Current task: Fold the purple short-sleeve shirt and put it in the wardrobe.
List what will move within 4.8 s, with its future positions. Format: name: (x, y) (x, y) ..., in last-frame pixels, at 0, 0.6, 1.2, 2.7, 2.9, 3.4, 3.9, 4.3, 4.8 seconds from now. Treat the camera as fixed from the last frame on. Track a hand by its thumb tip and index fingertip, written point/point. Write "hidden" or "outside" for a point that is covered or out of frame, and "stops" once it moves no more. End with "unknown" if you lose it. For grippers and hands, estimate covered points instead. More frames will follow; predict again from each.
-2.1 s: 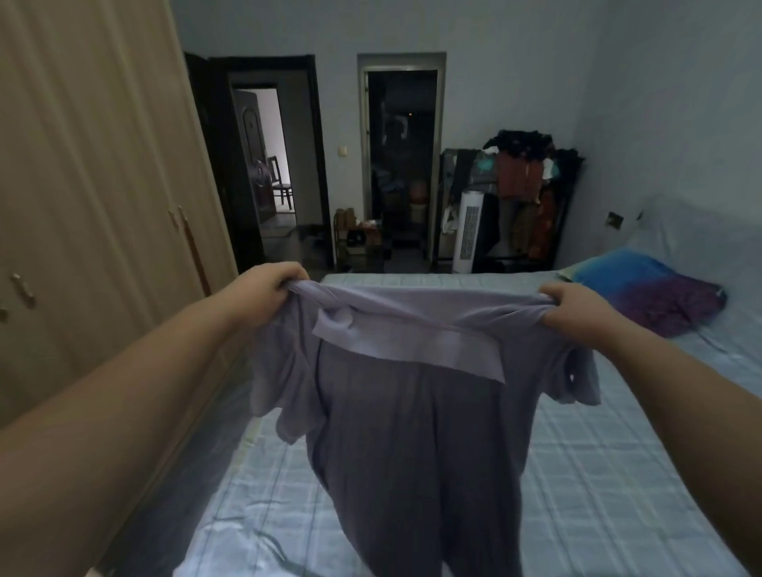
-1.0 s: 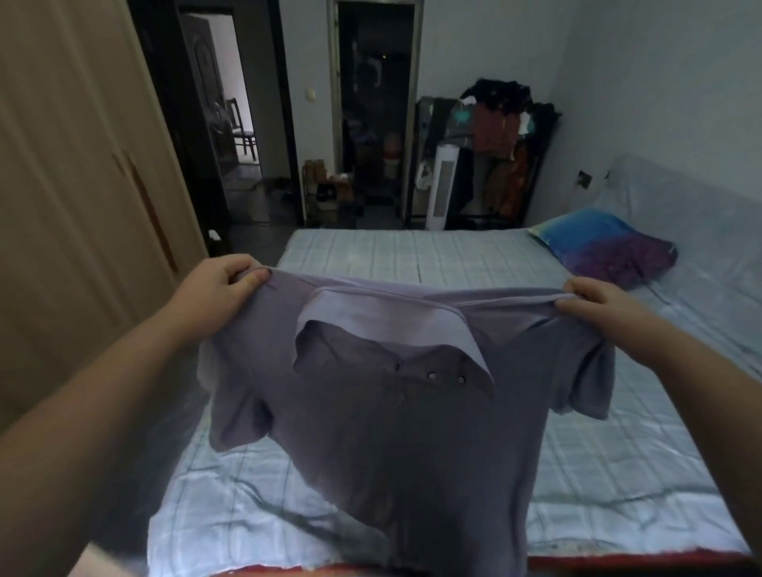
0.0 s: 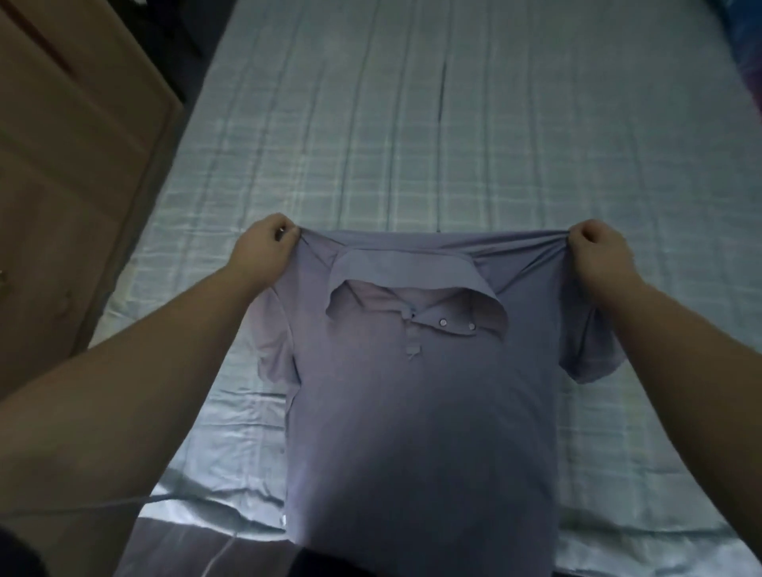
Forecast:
purple short-sleeve polo shirt: (423, 410) (423, 332) (422, 323) (417, 323) (396, 323) (382, 322) (382, 319) (414, 320) (419, 327)
left hand: (293, 230)/(292, 241) (349, 224)/(342, 230) (361, 225)/(366, 223) (387, 262)/(383, 241) (327, 281)/(325, 264) (266, 290)/(263, 293) (273, 285)/(267, 270) (363, 292)/(361, 273) (343, 334)/(347, 311)
right hand: (573, 234)/(563, 242) (514, 229)/(515, 234) (495, 234)/(498, 225) (426, 261)/(436, 239) (395, 269)/(398, 245) (317, 298)/(325, 274) (311, 297)/(321, 275) (377, 309)/(384, 281) (373, 312)/(366, 284)

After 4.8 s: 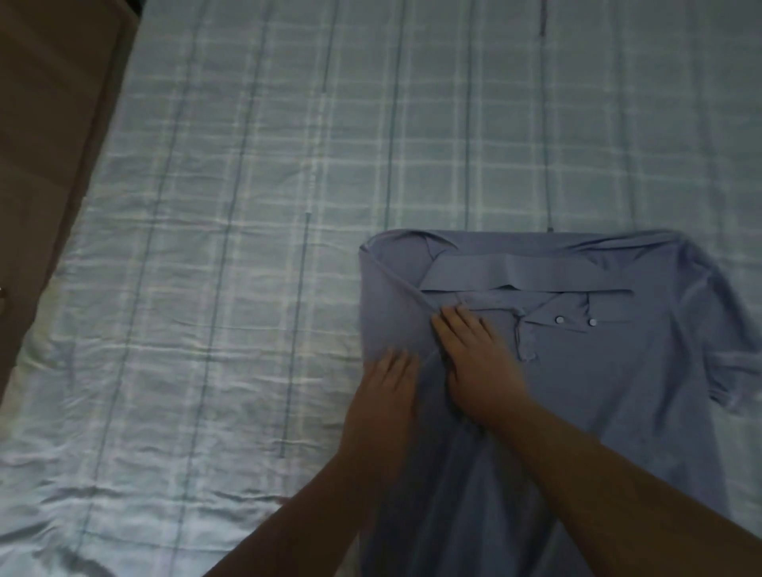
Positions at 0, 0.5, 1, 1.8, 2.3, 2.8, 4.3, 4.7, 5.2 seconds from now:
purple short-sleeve polo shirt: (548, 410) (539, 418) (536, 422) (544, 450) (576, 443) (603, 431) (587, 418) (611, 428) (575, 439)
left hand: (409, 407)/(413, 366) (400, 416)/(403, 382) (409, 430)/(416, 399) (520, 439)/(509, 408) (751, 402)/(727, 386) (758, 399)/(747, 390) outside/(757, 407) outside (646, 400)/(639, 401)
right hand: (452, 365)/(438, 316) (452, 319)/(454, 322) (472, 320)/(480, 306) (610, 388)/(603, 356) outside outside outside outside (648, 278)/(640, 272)

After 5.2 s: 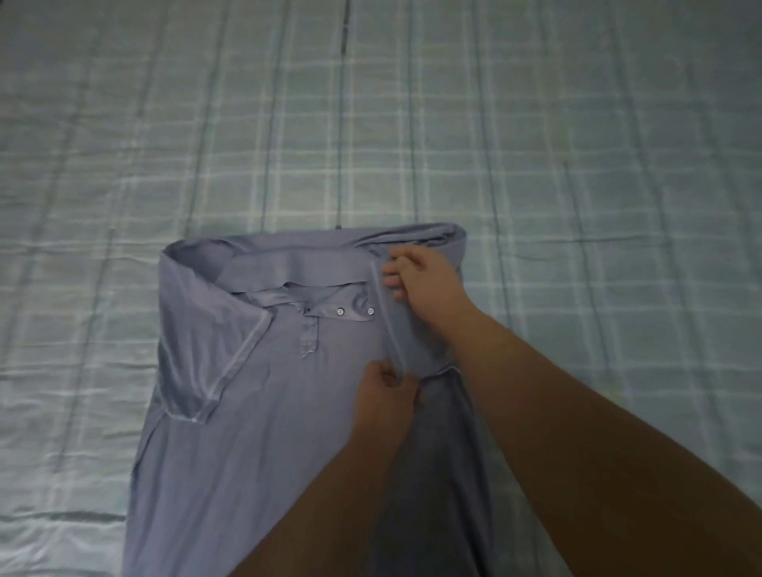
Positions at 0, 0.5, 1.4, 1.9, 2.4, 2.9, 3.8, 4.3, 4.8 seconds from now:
purple short-sleeve polo shirt: (310, 422) (307, 421) (314, 445) (319, 450) (312, 471) (300, 510) (283, 395) (302, 350) (311, 347)
left hand: (408, 381)/(399, 382) (430, 388)/(421, 346) outside/(187, 522) outside outside outside (96, 338)/(103, 338) (146, 260)/(150, 257) (211, 281)/(204, 247)
right hand: (400, 262)/(390, 257) (420, 300)/(431, 259) outside/(493, 560) outside outside outside (481, 327)/(480, 321) (470, 241)/(468, 238) (422, 261)/(427, 239)

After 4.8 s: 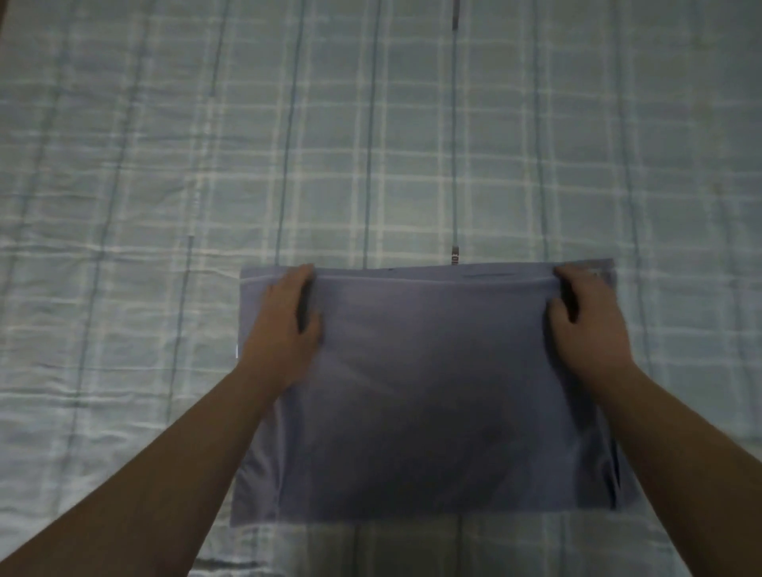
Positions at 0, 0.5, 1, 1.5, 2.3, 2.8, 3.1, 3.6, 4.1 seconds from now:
purple short-sleeve polo shirt: (431, 390) (432, 389) (432, 386) (436, 392) (443, 404) (461, 494) (463, 568) outside (426, 515)
left hand: (315, 308)/(305, 267) (336, 315)/(323, 276) (431, 301)/(434, 263) (423, 300)/(408, 280) (428, 299)/(415, 303) (328, 371)/(343, 343) (275, 567)/(286, 535) outside (306, 447)/(305, 440)
right hand: (558, 298)/(560, 271) (539, 302)/(560, 267) (466, 468)/(471, 447) (436, 486)/(426, 518) (451, 524)/(449, 505) outside/(604, 567) outside outside (567, 423)/(571, 448)

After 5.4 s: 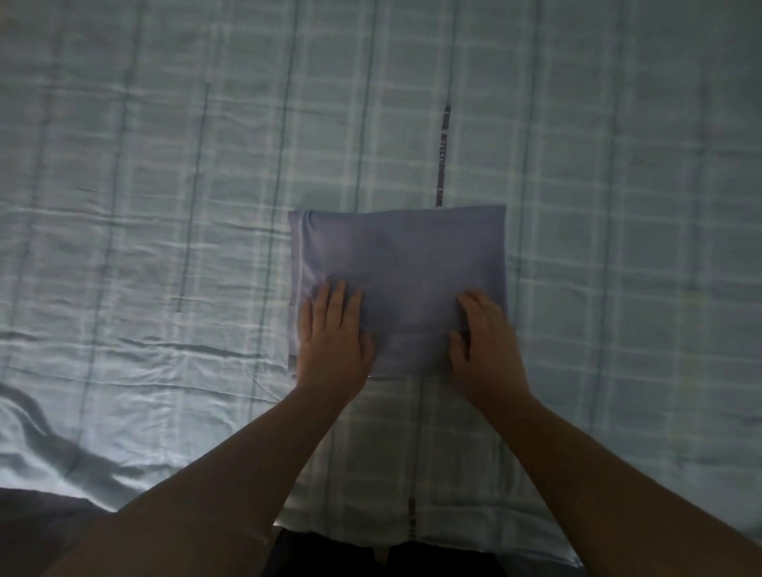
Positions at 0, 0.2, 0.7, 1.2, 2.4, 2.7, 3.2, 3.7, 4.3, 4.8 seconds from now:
purple short-sleeve polo shirt: (399, 292) (399, 292) (402, 286) (400, 291) (334, 283) (335, 283) (341, 289) (377, 290) (323, 272) hidden
left hand: (363, 333)/(352, 294) (414, 304)/(410, 279) (527, 237)/(493, 222) (485, 233)/(482, 217) (296, 229)/(282, 216) (320, 304)/(304, 266) (334, 343)/(349, 357) (331, 320)/(332, 325) outside unknown
right hand: (456, 336)/(465, 299) (499, 348)/(510, 324) (491, 339)/(502, 349) (482, 348)/(502, 359) (304, 368)/(294, 343) (377, 277)/(367, 256) (345, 227)/(355, 215) (426, 248)/(427, 243) (705, 275)/(662, 148) unknown

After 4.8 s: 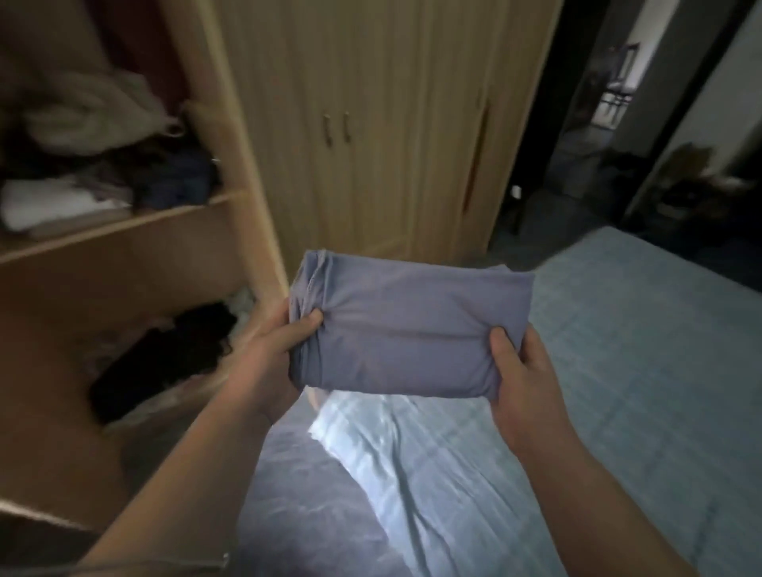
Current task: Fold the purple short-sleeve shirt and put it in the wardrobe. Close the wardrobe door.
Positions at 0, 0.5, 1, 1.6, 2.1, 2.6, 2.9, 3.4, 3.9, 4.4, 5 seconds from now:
purple short-sleeve polo shirt: (408, 327) (70, 289) (64, 209) (39, 177) (46, 181) stops
wooden wardrobe door: (244, 178) (244, 178) (244, 178) (244, 178) (244, 178) (244, 178) (244, 178) (244, 178) (244, 178) (244, 178) (128, 42)
left hand: (324, 313)/(329, 287) outside outside outside outside outside (50, 180)/(48, 170) (59, 189)/(49, 180) (49, 201)/(47, 182) (153, 245)/(149, 228) (191, 227)/(192, 216)
right hand: (495, 326)/(488, 308) (144, 251)/(159, 240) (120, 179)/(127, 187) (78, 153)/(81, 155) (74, 154)/(83, 164) (93, 160)/(98, 153) (65, 170)/(67, 156) (68, 181)/(84, 171) (90, 185)/(97, 171) (177, 232)/(185, 211) (245, 197)/(250, 189)

